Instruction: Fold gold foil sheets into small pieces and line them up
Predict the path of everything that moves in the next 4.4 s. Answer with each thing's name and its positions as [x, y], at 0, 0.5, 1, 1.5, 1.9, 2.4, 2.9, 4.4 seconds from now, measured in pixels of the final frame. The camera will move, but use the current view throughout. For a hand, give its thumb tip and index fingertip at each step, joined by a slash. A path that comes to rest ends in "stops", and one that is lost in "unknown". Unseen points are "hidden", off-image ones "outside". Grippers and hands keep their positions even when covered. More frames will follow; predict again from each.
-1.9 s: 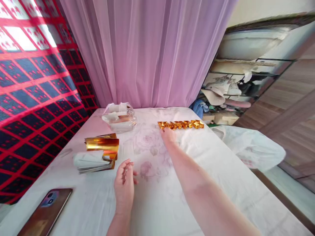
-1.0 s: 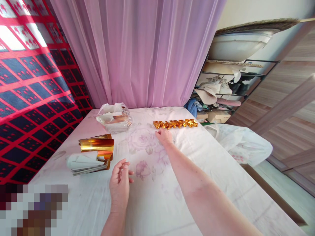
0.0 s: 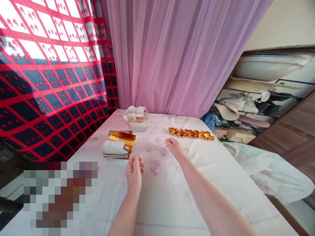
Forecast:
gold foil sheet: [123, 136] [122, 136] [124, 137] [157, 143] [174, 147] [181, 153] [175, 157] [165, 196]
gold foil sheet: hidden hidden hidden [146, 151] [150, 146] [151, 146] [142, 141] [142, 141]
left hand: [138, 156]/[140, 157] [132, 155]/[136, 158] [132, 154]/[136, 159] [135, 155]/[139, 159] [145, 161]/[143, 151] [143, 158]/[146, 153] [146, 164]/[145, 157] [154, 188]/[157, 183]
right hand: [165, 141]/[164, 143] [134, 137]/[136, 141] [138, 140]/[135, 141] [169, 141]/[169, 142] [188, 150]/[188, 151] [192, 157]/[193, 158] [186, 158]/[186, 156] [184, 211]/[178, 214]

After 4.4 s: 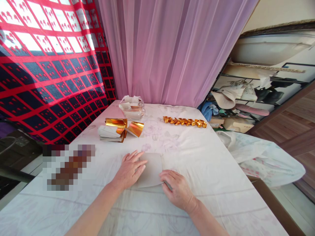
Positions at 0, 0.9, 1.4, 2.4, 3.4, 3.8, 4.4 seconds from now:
left hand: [143, 165]/[147, 162] [157, 183]/[159, 169] [157, 185]/[157, 168] [158, 186]/[157, 169] [145, 163]/[147, 157] [141, 162]/[143, 160] [141, 162]/[144, 159]
right hand: [166, 182]/[160, 183] [161, 163]/[159, 164] [162, 161]/[160, 161] [161, 163]/[160, 161] [161, 163]/[158, 161] stops

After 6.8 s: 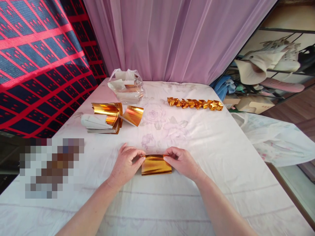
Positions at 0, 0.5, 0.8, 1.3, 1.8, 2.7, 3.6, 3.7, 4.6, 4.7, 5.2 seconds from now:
right hand: [165, 158]/[165, 160] [166, 156]/[164, 159] [166, 155]/[164, 158] [165, 153]/[163, 156] [165, 153]/[163, 157] [164, 154]/[162, 156] [164, 153]/[161, 155] [163, 153]/[160, 155] [159, 163]/[159, 156] [159, 164]/[159, 156] [159, 170]/[158, 156]

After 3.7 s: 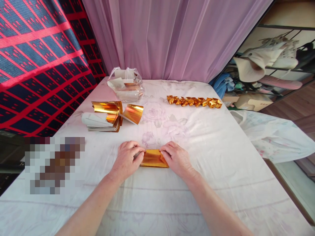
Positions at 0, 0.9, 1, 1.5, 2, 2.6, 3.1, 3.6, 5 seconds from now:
left hand: [141, 151]/[145, 152] [143, 158]/[145, 152] [143, 158]/[145, 152] [143, 157]/[145, 152] [143, 157]/[146, 152] [143, 156]/[145, 150] [145, 155]/[145, 150] [158, 160]/[145, 151] [137, 165]/[144, 152]
right hand: [163, 150]/[160, 152] [159, 160]/[159, 153] [159, 161]/[159, 153] [160, 167]/[158, 153] [166, 170]/[158, 154] [168, 166]/[163, 161] [163, 159]/[162, 158] [162, 162]/[162, 158] [164, 164]/[162, 160]

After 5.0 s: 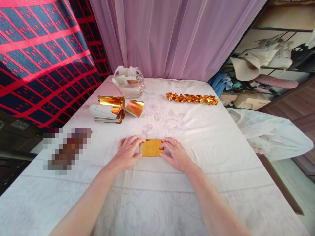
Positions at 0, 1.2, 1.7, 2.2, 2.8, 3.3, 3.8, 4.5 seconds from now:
left hand: [137, 153]/[144, 142] [149, 169]/[155, 155] [155, 168]/[156, 156] [146, 169]/[149, 156] [136, 164]/[142, 158] [145, 156]/[146, 156] [144, 154]/[146, 157] [142, 152]/[142, 153]
right hand: [162, 153]/[160, 150] [157, 164]/[153, 157] [164, 163]/[160, 156] [165, 162]/[160, 156] [165, 162]/[161, 157] [164, 158]/[161, 159] [163, 157]/[159, 154] [163, 151]/[162, 152]

